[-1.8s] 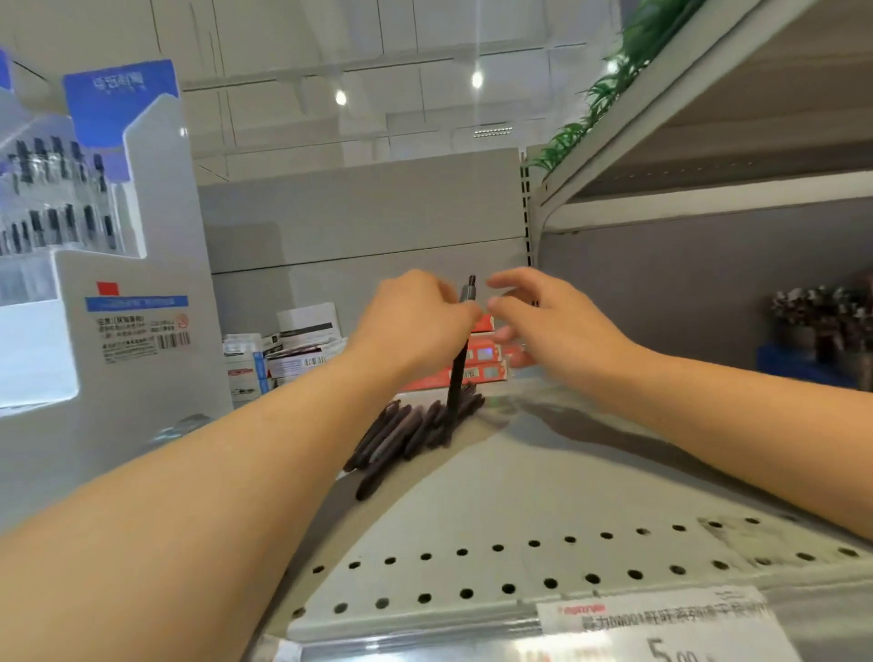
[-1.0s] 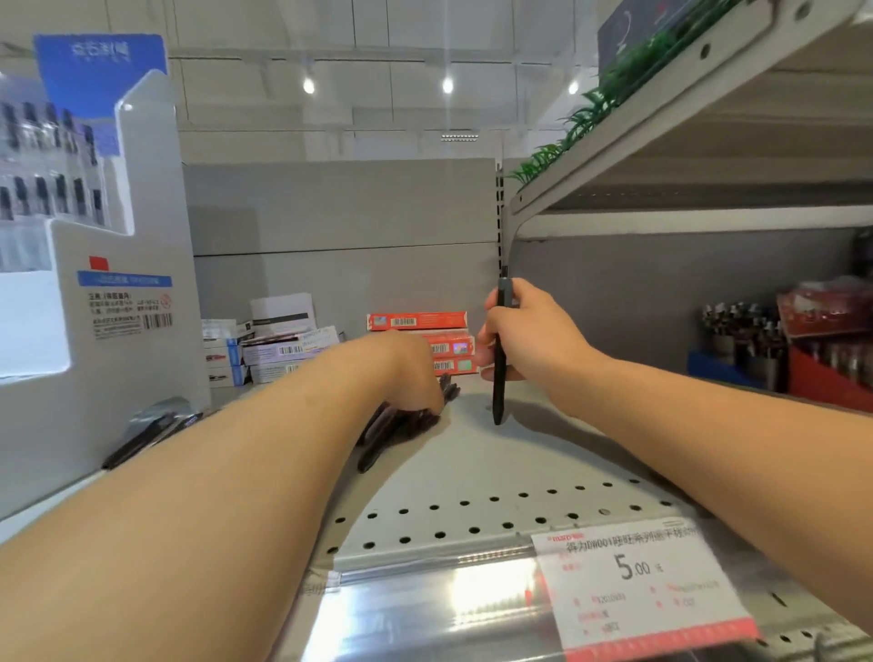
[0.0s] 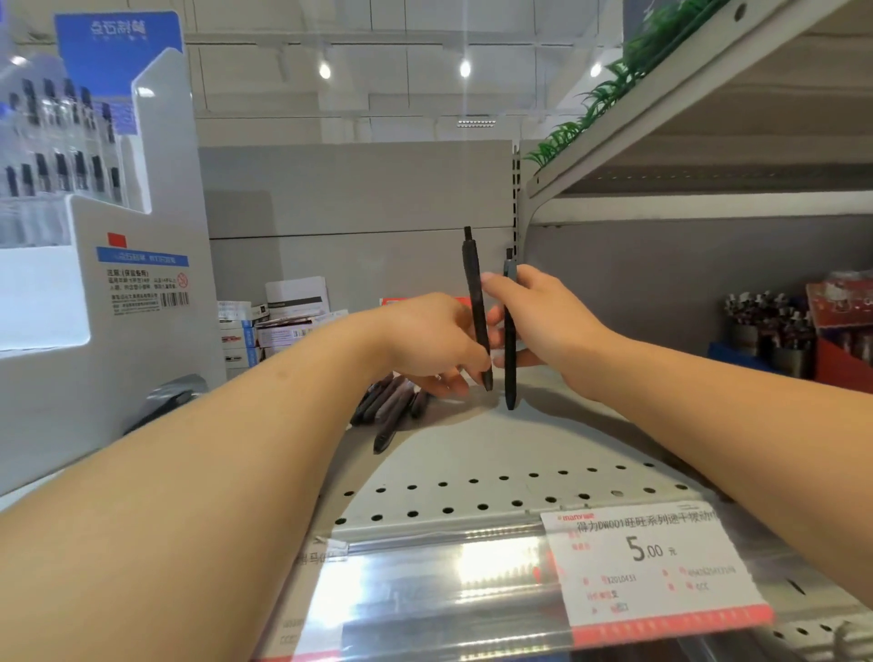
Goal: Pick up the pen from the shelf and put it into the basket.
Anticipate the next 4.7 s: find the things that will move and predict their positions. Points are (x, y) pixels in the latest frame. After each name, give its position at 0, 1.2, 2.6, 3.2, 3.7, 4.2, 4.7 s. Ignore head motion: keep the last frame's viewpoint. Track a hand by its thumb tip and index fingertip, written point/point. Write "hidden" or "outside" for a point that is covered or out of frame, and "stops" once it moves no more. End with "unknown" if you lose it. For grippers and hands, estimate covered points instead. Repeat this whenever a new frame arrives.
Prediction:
bunch of black pens: (510, 334) (512, 330) (505, 332) (518, 331) (510, 333) (533, 327) (530, 328)
black pen: (477, 308) (503, 329) hidden hidden hidden hidden hidden
black pen: hidden hidden (422, 395) (439, 376) (495, 337) hidden hidden
black pen with grey top: hidden hidden (397, 419) (397, 419) (397, 419) (397, 419) (448, 350)
left hand: (485, 361)/(487, 354) (468, 389)/(457, 382) (433, 330)/(434, 334) (458, 362)/(450, 356) (490, 345)/(499, 345) (433, 379)/(425, 360) (459, 291)/(460, 289)
right hand: (485, 270)/(481, 291) (477, 299)/(483, 290) (469, 302)/(474, 322) (487, 305)/(500, 321) (467, 293)/(479, 317) (489, 301)/(484, 304) (484, 298)/(481, 307)

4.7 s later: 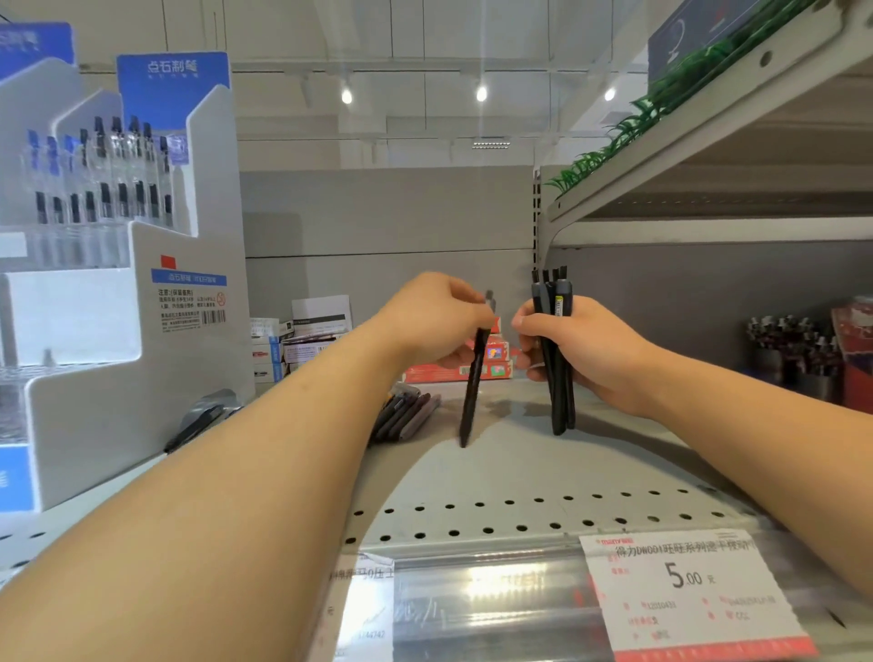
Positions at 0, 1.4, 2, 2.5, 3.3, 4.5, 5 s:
bunch of black pens: (557, 351) (548, 355) (540, 358) (540, 357) (556, 336) (529, 358) (536, 355)
clear pen: hidden (480, 366) (503, 367) (519, 370) (544, 325) (526, 369) hidden
clear grey pen: hidden hidden hidden hidden (504, 330) (503, 362) (518, 360)
left hand: (486, 314)/(487, 312) (486, 347)/(493, 341) (490, 320)/(495, 334) (424, 383)/(428, 375) (493, 348)/(492, 336) (446, 412)/(439, 404) (463, 360)/(468, 360)
right hand: (511, 321)/(508, 329) (506, 339)/(511, 341) (494, 347)/(496, 334) (500, 342)/(494, 325) (518, 295)/(519, 299) (483, 346)/(481, 340) (494, 351)/(491, 345)

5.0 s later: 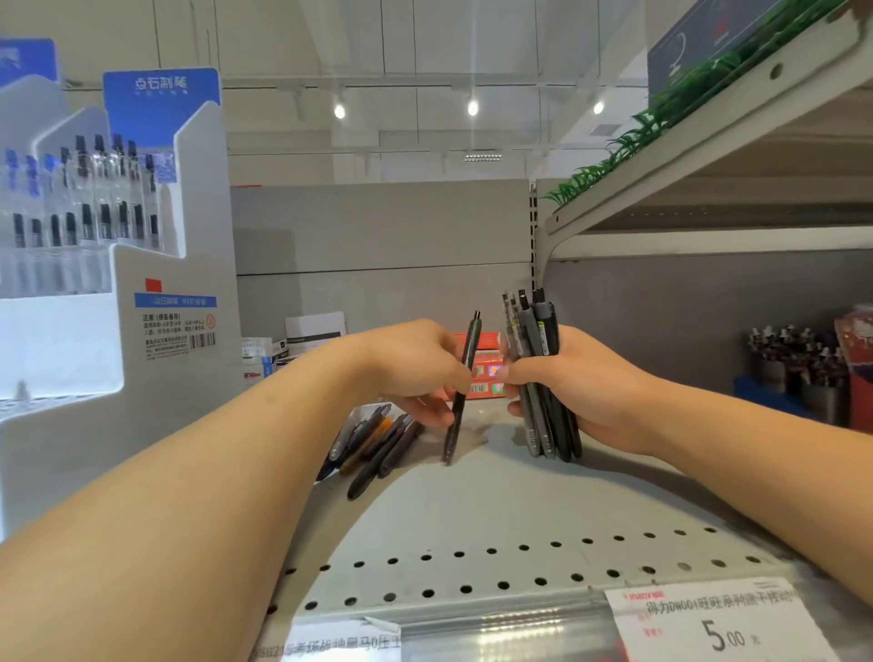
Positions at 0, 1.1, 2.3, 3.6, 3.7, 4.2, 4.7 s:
bunch of black pens: (542, 377) (686, 363) (814, 535) hidden hidden hidden hidden
bunch of mostly black pens: hidden hidden hidden (385, 457) (385, 457) (403, 453) (420, 459)
left hand: (465, 383)/(470, 382) (607, 406)/(593, 409) (687, 461)/(661, 456) (331, 374)/(321, 371) (334, 376)/(326, 382) (432, 432)/(400, 431) (454, 438)/(417, 448)
right hand: (498, 373)/(494, 367) (649, 376)/(646, 362) (862, 570)/(776, 531) (428, 399)/(416, 388) (421, 409)/(404, 395) (431, 393)/(419, 397) (445, 382)/(447, 389)

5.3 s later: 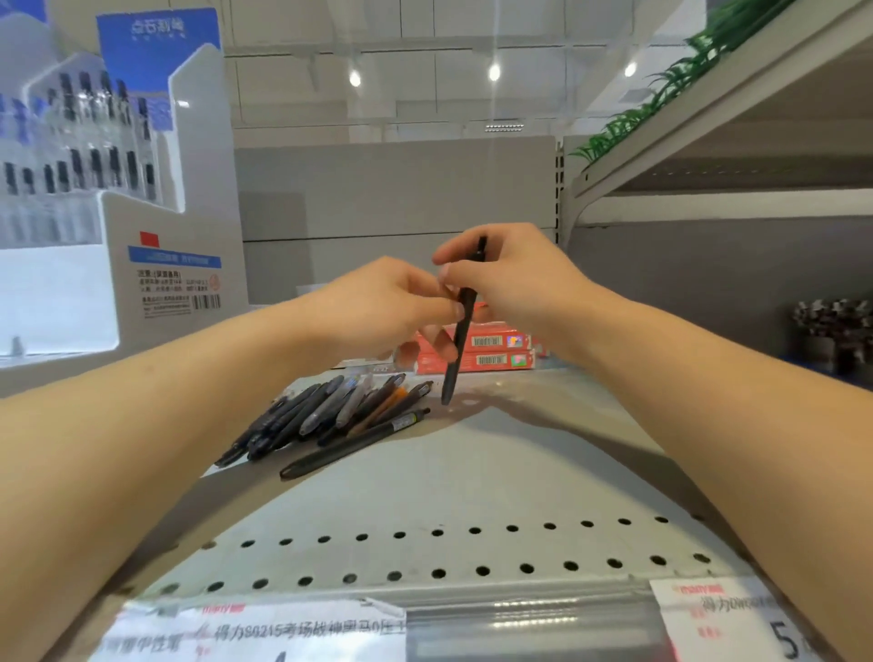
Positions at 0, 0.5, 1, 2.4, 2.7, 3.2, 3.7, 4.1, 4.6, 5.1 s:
bunch of mostly black pens: (464, 322) (480, 341) (477, 342) (466, 349) (470, 350) (480, 348) (476, 348) (484, 350) (480, 349) (469, 334)
black pen with label: (355, 445) (350, 446) (389, 356) (457, 356) (463, 357) (485, 353) (480, 356) (503, 363) (499, 357) hidden
black pen: hidden hidden (393, 409) (393, 409) (420, 425) (445, 325) (468, 341) hidden hidden hidden
orange pen: (382, 408) (382, 408) (382, 408) (382, 408) (382, 408) (382, 408) (382, 408) (334, 452) (440, 340) (454, 317)
left hand: (459, 309)/(466, 327) (430, 413)/(444, 391) (423, 283)/(435, 258) (450, 379)/(448, 361) (446, 411)/(462, 390) (447, 321)/(454, 243) (427, 320)/(431, 317) (435, 412)/(451, 393) (432, 269)/(447, 256) (419, 375)/(421, 369)
right hand: (445, 267)/(434, 260) (449, 288)/(440, 287) (448, 302)/(443, 307) (439, 320)/(428, 294) (448, 323)/(434, 297) (453, 314)/(444, 295) (444, 327)/(446, 317) (440, 329)/(442, 319) (437, 326)/(427, 321) (435, 300)/(437, 302)

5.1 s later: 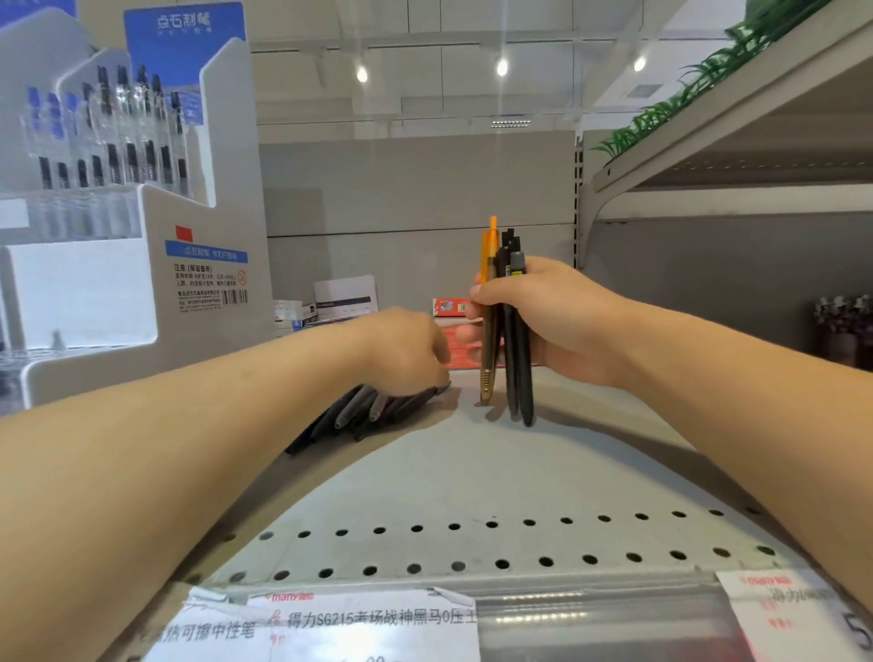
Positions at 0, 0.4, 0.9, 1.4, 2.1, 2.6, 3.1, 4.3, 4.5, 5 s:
bunch of mostly black pens: (506, 328) (505, 338) (503, 339) (490, 338) (488, 336) (489, 335) (474, 337) (486, 339) (483, 339) (492, 339)
orange pen: (490, 311) (491, 331) (486, 330) (479, 336) (480, 342) (479, 344) (469, 350) (472, 344) (471, 342) (485, 342)
black pen with label: (416, 401) (426, 400) (449, 343) (465, 350) (468, 348) hidden hidden hidden hidden hidden
black pen with label: hidden hidden hidden hidden hidden (439, 322) (451, 336) hidden hidden hidden
clear pen: hidden hidden hidden hidden hidden (431, 410) (431, 410) (448, 343) (451, 343) (470, 340)
left hand: (448, 369)/(447, 364) (447, 389)/(440, 367) (458, 312)/(463, 261) (457, 312)/(487, 269) (433, 385)/(434, 380) (447, 315)/(445, 283) (461, 298)/(456, 313) (452, 333)/(455, 343) (439, 312)/(446, 337) (430, 395)/(406, 379)
right hand: (468, 294)/(470, 296) (465, 321)/(465, 319) (457, 332)/(452, 319) (451, 337)/(442, 333) (452, 334)/(444, 306) (456, 331)/(447, 320) (433, 346)/(428, 328) (448, 319)/(450, 302) (441, 329)/(444, 307) (445, 326)/(456, 308)

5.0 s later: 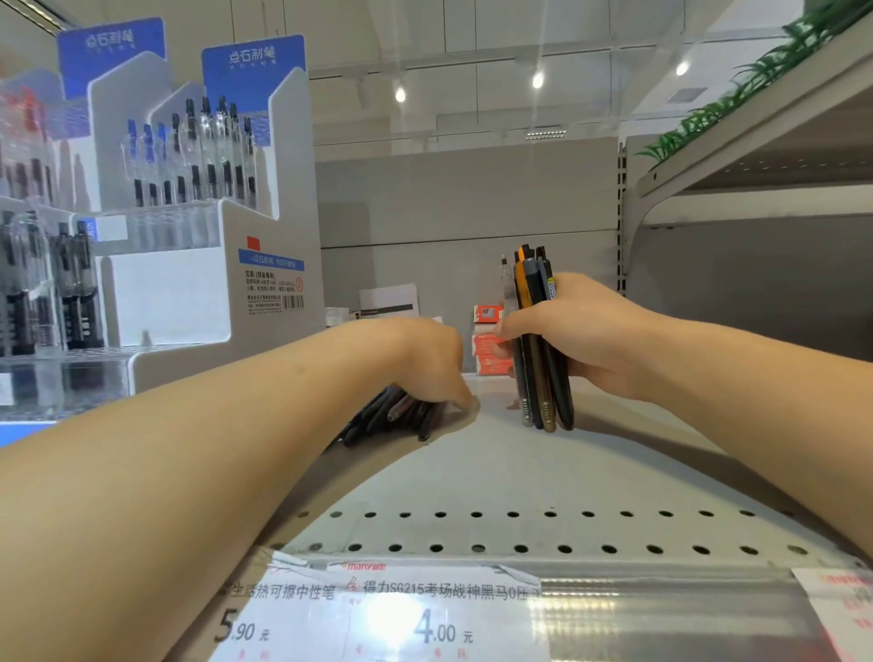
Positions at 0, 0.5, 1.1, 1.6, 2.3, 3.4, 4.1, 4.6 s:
bunch of mostly black pens: (539, 341) (541, 340) (539, 341) (539, 347) (539, 347) (533, 342) (559, 341) outside
orange pen: (536, 341) (539, 340) (537, 342) (535, 347) (535, 347) (533, 342) (557, 340) outside
black pen with label: (431, 416) (464, 386) (503, 343) hidden hidden hidden hidden hidden
black pen with grey top: hidden hidden (437, 412) (437, 412) (450, 430) (511, 343) hidden hidden
left hand: (476, 397)/(451, 382) (481, 363)/(489, 326) (483, 307)/(517, 268) (476, 394)/(475, 387) (479, 403)/(484, 375) (486, 250)/(524, 244) (511, 324)/(531, 316) (798, 405)/(749, 354)
right hand: (492, 328)/(503, 311) (493, 330)/(499, 316) (485, 333)/(490, 313) (488, 337)/(497, 322) (485, 337)/(494, 322) (490, 333)/(488, 305) (513, 329)/(511, 300) (872, 329)/(865, 293)

